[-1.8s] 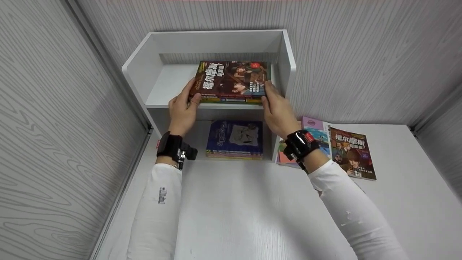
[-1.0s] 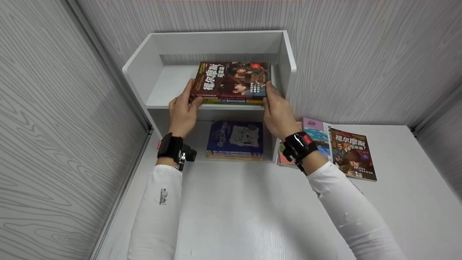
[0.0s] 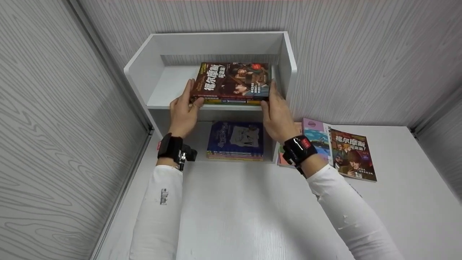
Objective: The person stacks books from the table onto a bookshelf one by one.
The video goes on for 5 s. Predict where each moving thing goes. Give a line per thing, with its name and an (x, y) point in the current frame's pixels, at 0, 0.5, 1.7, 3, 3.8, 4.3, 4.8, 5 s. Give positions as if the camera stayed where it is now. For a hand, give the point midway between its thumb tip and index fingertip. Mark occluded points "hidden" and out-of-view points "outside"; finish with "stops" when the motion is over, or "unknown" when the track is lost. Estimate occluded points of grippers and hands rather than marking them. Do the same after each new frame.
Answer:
brown Sherlock Holmes book with purple badge: (352, 155) (352, 155) (354, 154) (358, 160) (362, 162) (359, 149) (333, 156) (319, 166)
left hand: (193, 85) (194, 90) (254, 190) (278, 227) (275, 222) (272, 220) (270, 214) (267, 204)
right hand: (265, 87) (266, 99) (341, 146) (362, 174) (372, 173) (375, 157) (355, 163) (345, 169)

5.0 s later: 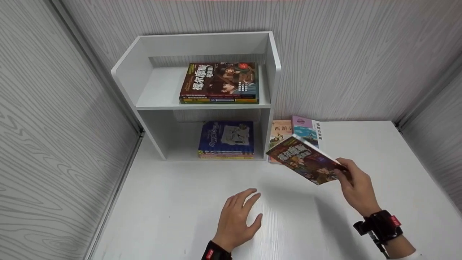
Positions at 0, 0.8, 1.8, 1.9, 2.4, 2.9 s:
brown Sherlock Holmes book with purple badge: (307, 160) (265, 191) (249, 175) (248, 173) (242, 154) (226, 110)
left hand: (257, 200) (239, 189) (212, 175) (211, 173) (204, 160) (189, 124)
right hand: (331, 163) (291, 181) (283, 177) (280, 178) (275, 166) (261, 125)

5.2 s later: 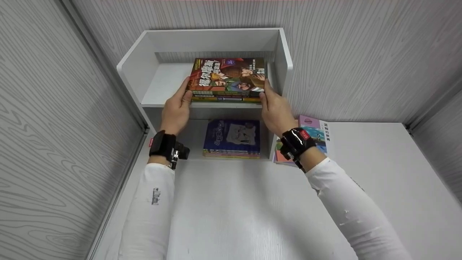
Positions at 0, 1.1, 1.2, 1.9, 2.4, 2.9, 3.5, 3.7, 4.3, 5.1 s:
pink book with whale cover: (315, 134) (315, 134) (315, 134) (315, 134) (315, 134) (317, 138) (317, 139) (320, 142) (325, 149) (330, 151)
left hand: (187, 80) (187, 81) (187, 82) (187, 84) (187, 112) (246, 196) (267, 226) (266, 225) (265, 223) (264, 222)
right hand: (260, 82) (260, 83) (260, 83) (260, 98) (272, 119) (310, 141) (310, 155) (312, 157) (322, 159) (339, 162)

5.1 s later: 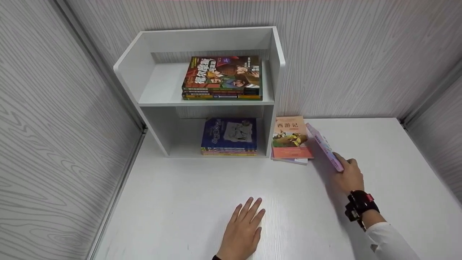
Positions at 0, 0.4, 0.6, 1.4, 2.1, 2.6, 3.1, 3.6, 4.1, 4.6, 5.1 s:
pink book with whale cover: (324, 147) (325, 148) (321, 151) (284, 181) (271, 184) (255, 174) (246, 178) (235, 168) (229, 149) (229, 142) (230, 138)
left hand: (259, 215) (259, 214) (257, 207) (241, 166) (235, 169) (216, 168) (211, 173) (206, 163) (208, 150) (207, 143) (207, 141)
right hand: (333, 157) (332, 159) (328, 160) (295, 183) (285, 185) (302, 161) (277, 171) (257, 170) (250, 150) (248, 144) (251, 143)

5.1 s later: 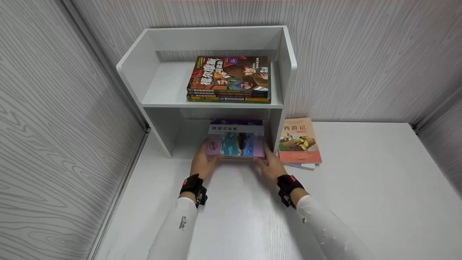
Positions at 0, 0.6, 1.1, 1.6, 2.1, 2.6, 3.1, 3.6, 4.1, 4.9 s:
left hand: (212, 143) (211, 142) (211, 140) (212, 141) (210, 141) (209, 141) (210, 141) (211, 141) (225, 160) (256, 208)
right hand: (257, 146) (258, 144) (257, 143) (256, 143) (257, 144) (257, 145) (257, 147) (260, 145) (283, 147) (315, 153)

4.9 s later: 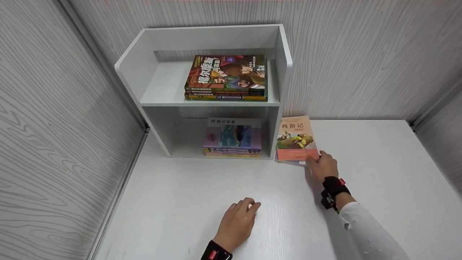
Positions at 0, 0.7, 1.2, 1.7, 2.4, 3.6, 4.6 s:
orange Journey to the West book: (297, 138) (298, 139) (305, 146) (326, 157) (322, 170) (278, 181) (261, 171)
left hand: (254, 205) (257, 206) (257, 206) (256, 203) (258, 179) (241, 169) (222, 173)
right hand: (312, 151) (311, 153) (321, 161) (345, 163) (352, 174) (313, 172) (292, 179)

